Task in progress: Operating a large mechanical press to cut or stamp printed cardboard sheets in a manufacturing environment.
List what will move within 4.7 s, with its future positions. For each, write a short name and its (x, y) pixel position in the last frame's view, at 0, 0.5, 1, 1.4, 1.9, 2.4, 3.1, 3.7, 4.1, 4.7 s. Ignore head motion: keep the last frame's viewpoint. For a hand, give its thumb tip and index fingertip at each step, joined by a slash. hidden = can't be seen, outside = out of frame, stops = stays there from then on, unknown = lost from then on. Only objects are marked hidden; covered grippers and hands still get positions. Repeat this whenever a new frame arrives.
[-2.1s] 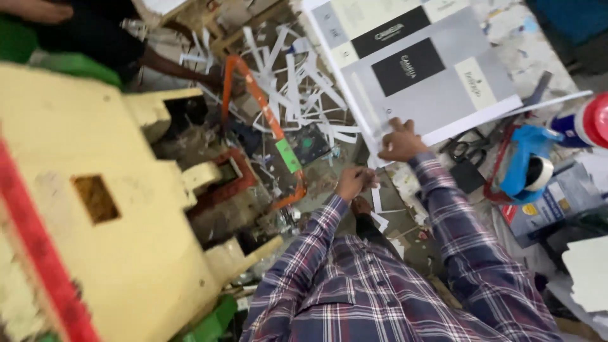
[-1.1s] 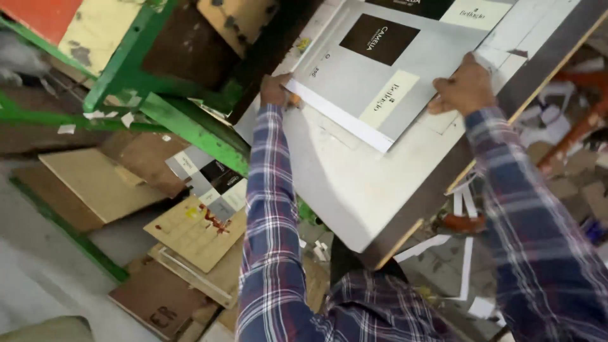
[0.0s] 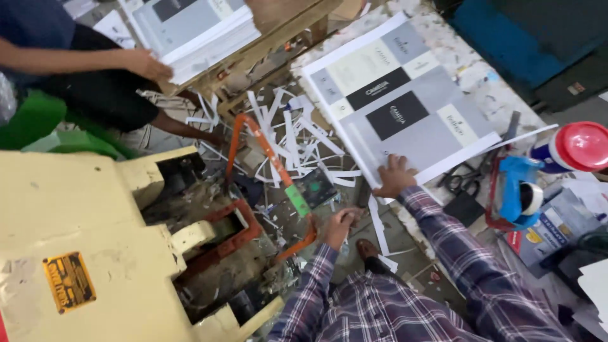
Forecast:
printed cardboard sheet: (399, 103) (368, 129) (159, 217) (127, 243) (127, 243) (127, 243) (127, 243) hidden hidden hidden
printed cardboard sheet: hidden hidden (388, 112) (388, 112) (388, 112) (416, 104) (222, 155) (135, 249) hidden hidden
printed cardboard sheet: hidden hidden hidden hidden hidden hidden (406, 111) (406, 111) (406, 111) (423, 102)
left hand: (352, 214)/(359, 211) (360, 208)/(357, 205) outside/(120, 332) outside (241, 302)/(244, 287) (406, 188)/(409, 186) (158, 308)/(142, 296) outside unknown
right hand: (374, 193)/(381, 171) (417, 159)/(427, 143) (207, 234)/(186, 210) (166, 263)/(150, 257) (385, 195)/(390, 185) (398, 184)/(401, 178) (314, 208)/(311, 174) (202, 255)/(182, 245) (384, 190)/(394, 168) (412, 179)/(415, 172)

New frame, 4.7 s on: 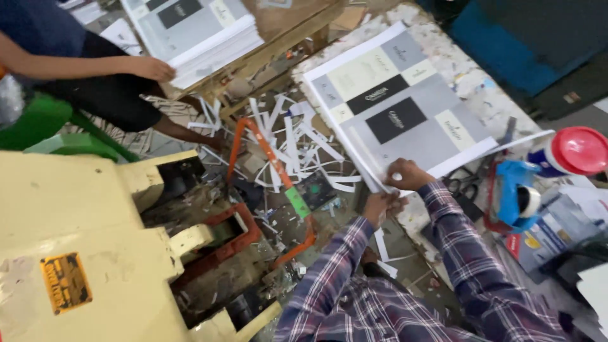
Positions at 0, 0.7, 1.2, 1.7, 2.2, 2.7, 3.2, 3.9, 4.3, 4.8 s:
printed cardboard sheet: (399, 109) (259, 147) (123, 242) hidden hidden hidden (99, 291) hidden hidden hidden
printed cardboard sheet: hidden (388, 114) (388, 114) (388, 114) (403, 116) (385, 122) (230, 182) (48, 324) hidden hidden
printed cardboard sheet: hidden hidden hidden hidden hidden hidden (359, 132) (359, 132) (409, 129) (411, 127)
left hand: (391, 194)/(395, 192) (197, 315)/(192, 297) outside outside (322, 245)/(326, 240) (388, 200)/(387, 195) (192, 312)/(178, 295) outside (225, 322)/(228, 307) (393, 196)/(395, 192)
right hand: (388, 186)/(391, 179) (352, 200)/(352, 179) (186, 272)/(174, 241) (331, 198)/(334, 180) (392, 194)/(396, 187) (387, 188)/(393, 180) (326, 202)/(317, 177) (266, 206)/(257, 199) (393, 198)/(395, 180) (393, 179)/(393, 171)

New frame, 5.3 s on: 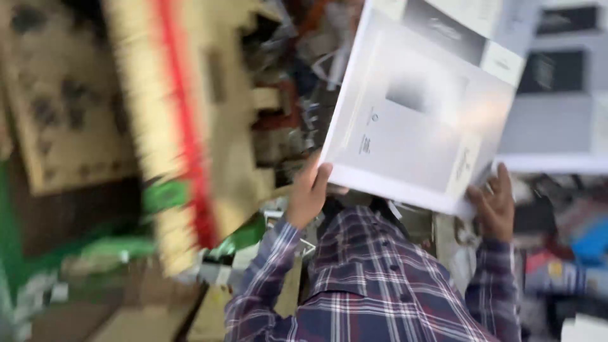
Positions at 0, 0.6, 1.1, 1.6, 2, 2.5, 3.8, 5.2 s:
printed cardboard sheet: (432, 90) (212, 75) hidden hidden hidden (152, 110) hidden hidden
printed cardboard sheet: (561, 81) (561, 81) (561, 81) (570, 118) (582, 91) (379, 77) hidden hidden
printed cardboard sheet: hidden hidden hidden hidden hidden (493, 111) (493, 111) (207, 74)
left hand: (327, 162)/(328, 146) (193, 152)/(179, 139) (165, 229)/(167, 221) (374, 166)/(379, 162) (490, 156)/(492, 157) (264, 182)/(259, 157) (304, 167)/(312, 161) (198, 134)/(179, 123)
right hand: (470, 188)/(500, 166) (287, 117)/(280, 89) (450, 141)/(471, 124) (489, 164)/(494, 157) (524, 160)/(537, 149) (445, 171)/(467, 145) (490, 177)/(506, 167) (334, 100)/(340, 64)

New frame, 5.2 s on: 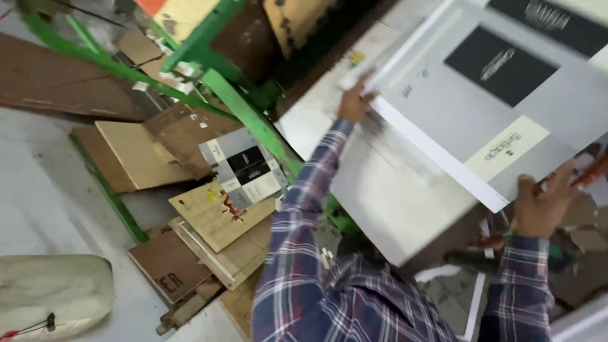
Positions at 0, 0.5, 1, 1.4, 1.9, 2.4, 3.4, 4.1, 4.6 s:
printed cardboard sheet: (494, 76) (410, 53) hidden hidden hidden hidden hidden hidden hidden
printed cardboard sheet: hidden hidden outside outside outside (513, 78) hidden hidden (460, 70)
left hand: (375, 95)/(373, 74) (330, 87)/(327, 74) (439, 212)/(444, 211) outside (509, 256)/(520, 240) (370, 100)/(367, 76) (427, 201)/(436, 192) outside/(564, 341) (438, 164)/(449, 135)
right hand: (525, 180)/(570, 163) (539, 212)/(544, 202) outside outside outside (519, 179)/(570, 159) outside outside (597, 293)/outside

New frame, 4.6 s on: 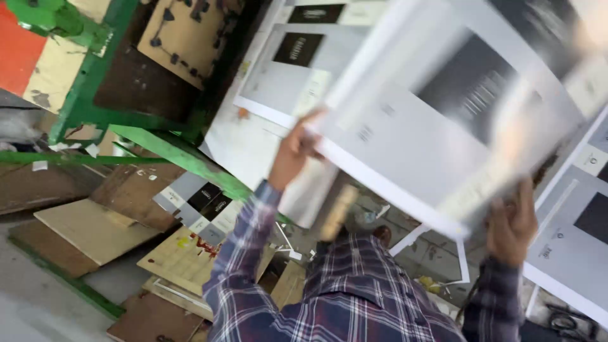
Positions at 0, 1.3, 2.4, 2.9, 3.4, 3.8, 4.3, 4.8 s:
printed cardboard sheet: (465, 90) hidden (297, 52) hidden hidden hidden hidden hidden
printed cardboard sheet: (578, 228) outside (450, 88) (313, 64) hidden hidden hidden (303, 62)
printed cardboard sheet: hidden hidden (590, 200) (590, 200) (590, 200) outside outside (441, 74)
left hand: (320, 139)/(320, 110) (379, 174)/(384, 173) (302, 138)/(306, 121) (254, 138)/(240, 116) (281, 179)/(288, 169) (453, 232)/(454, 230) (497, 222)/(497, 217) (302, 132)/(297, 111)
right hand: (493, 199)/(518, 179) (494, 255)/(509, 254) (467, 208)/(500, 187) (352, 133)/(354, 112) (499, 242)/(527, 237) (519, 268)/(526, 265) (559, 306)/(577, 306) (478, 189)/(514, 163)

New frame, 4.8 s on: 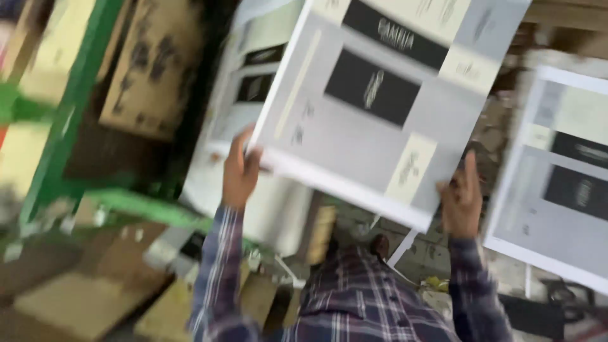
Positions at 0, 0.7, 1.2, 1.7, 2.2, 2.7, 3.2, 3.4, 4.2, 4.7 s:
printed cardboard sheet: (385, 81) (243, 81) hidden hidden hidden hidden hidden hidden hidden hidden
printed cardboard sheet: (561, 181) (561, 181) outside outside (476, 146) (336, 71) (264, 76) stops
printed cardboard sheet: hidden hidden hidden hidden (591, 190) (591, 190) (591, 190) (591, 190) outside (534, 165)
left hand: (260, 150)/(253, 130) (208, 187)/(190, 160) (361, 201)/(364, 198) (519, 263)/(519, 261) (375, 203)/(380, 186) (261, 152)/(247, 131) (207, 209)/(214, 197) (262, 222)/(270, 209) (529, 274)/(511, 267) (421, 219)/(421, 196)
right hand: (439, 186)/(470, 157) (393, 161)/(392, 145) (492, 253)/(505, 252) (540, 265)/(546, 262) (492, 260)/(517, 242) (374, 143)/(388, 115) (490, 201)/(504, 186) (508, 251)/(540, 247) (524, 249)/(530, 246) (545, 255)/(550, 233)

